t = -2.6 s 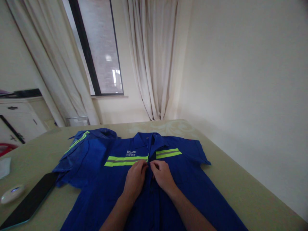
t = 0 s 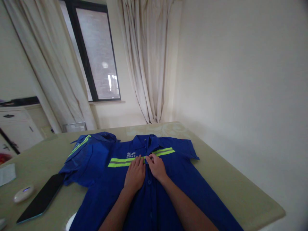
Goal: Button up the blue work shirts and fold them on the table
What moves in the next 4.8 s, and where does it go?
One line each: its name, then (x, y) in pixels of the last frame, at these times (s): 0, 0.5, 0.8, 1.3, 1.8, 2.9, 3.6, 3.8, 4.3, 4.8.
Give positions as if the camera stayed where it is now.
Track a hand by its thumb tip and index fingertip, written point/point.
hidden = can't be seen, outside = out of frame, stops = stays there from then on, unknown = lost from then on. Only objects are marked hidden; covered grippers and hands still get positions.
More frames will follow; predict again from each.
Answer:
left hand: (143, 164)/(144, 158) (141, 167)/(142, 166) (144, 159)/(146, 159) (144, 156)/(144, 158) (144, 156)/(145, 157) (144, 156)/(145, 158) (144, 155)/(145, 157) (143, 154)/(144, 155) (145, 156)/(147, 157) (143, 156)/(146, 156)
right hand: (147, 156)/(147, 160) (154, 157)/(153, 152) (154, 153)/(153, 152) (148, 158)/(146, 159) (147, 156)/(144, 157) (149, 155)/(148, 158) (147, 154)/(148, 159) (149, 154)/(150, 158) (148, 157)/(147, 156) (146, 157)/(144, 156)

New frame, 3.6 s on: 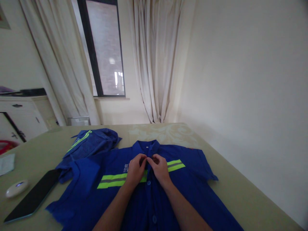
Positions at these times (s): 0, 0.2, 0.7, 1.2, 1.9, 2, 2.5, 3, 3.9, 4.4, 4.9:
right hand: (149, 157)/(151, 162) (151, 157)/(152, 161) (150, 160)/(149, 158) (148, 160)/(146, 158) (151, 158)/(150, 159) (151, 158)/(150, 159) (150, 159)/(147, 158) (150, 160)/(147, 158) (150, 159)/(148, 161) stops

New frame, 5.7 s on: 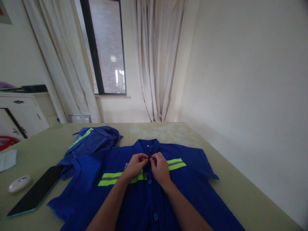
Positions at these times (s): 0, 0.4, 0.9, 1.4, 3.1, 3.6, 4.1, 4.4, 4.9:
blue work shirt with reflective stripes: (153, 198) (152, 198) (153, 197) (152, 183) (159, 176) (158, 175) (159, 177) (157, 177) (156, 175)
left hand: (149, 159)/(149, 158) (146, 157)/(148, 157) (144, 158)/(147, 159) (138, 149)/(144, 145) (100, 151)/(97, 145) (101, 171)/(94, 172) (139, 153)/(136, 140) (141, 167)/(137, 156) (138, 163)/(134, 153)
right hand: (153, 158)/(150, 161) (151, 158)/(149, 160) (155, 158)/(152, 157) (139, 171)/(140, 159) (162, 175)/(161, 163) (162, 176)/(161, 164) (162, 175)/(161, 164) (164, 173)/(163, 164) (203, 149)/(208, 151)

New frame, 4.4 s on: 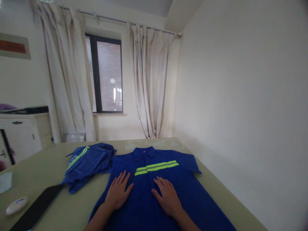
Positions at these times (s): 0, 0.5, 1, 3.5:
blue work shirt with reflective stripes: (148, 192) (148, 192) (147, 187) (143, 178)
left hand: (133, 184)/(130, 173) (130, 180)/(127, 170) (131, 180)/(127, 170) (103, 163)/(105, 159)
right hand: (153, 187)/(154, 179) (189, 162)/(194, 165) (172, 143)/(175, 149) (184, 152)/(181, 150)

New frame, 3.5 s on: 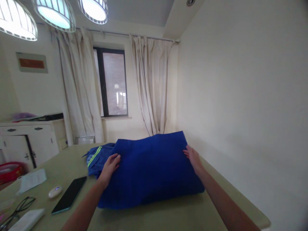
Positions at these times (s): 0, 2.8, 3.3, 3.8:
blue work shirt with reflective stripes: (152, 171) (167, 186) (168, 178) (171, 170)
right hand: (185, 148)/(183, 147) (178, 159)/(178, 155) (165, 190)/(161, 179) (164, 184)/(160, 172)

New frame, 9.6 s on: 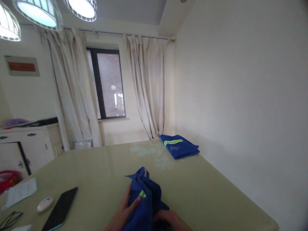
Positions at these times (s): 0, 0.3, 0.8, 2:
blue work shirt with reflective stripes: (144, 202) (156, 206) (135, 185) (138, 185)
left hand: (137, 196)/(134, 183) (151, 214)/(147, 190) (106, 156)/(108, 152) unknown
right hand: (160, 228)/(154, 219) outside/(154, 217) (188, 145)/(183, 133) (195, 171)/(193, 174)

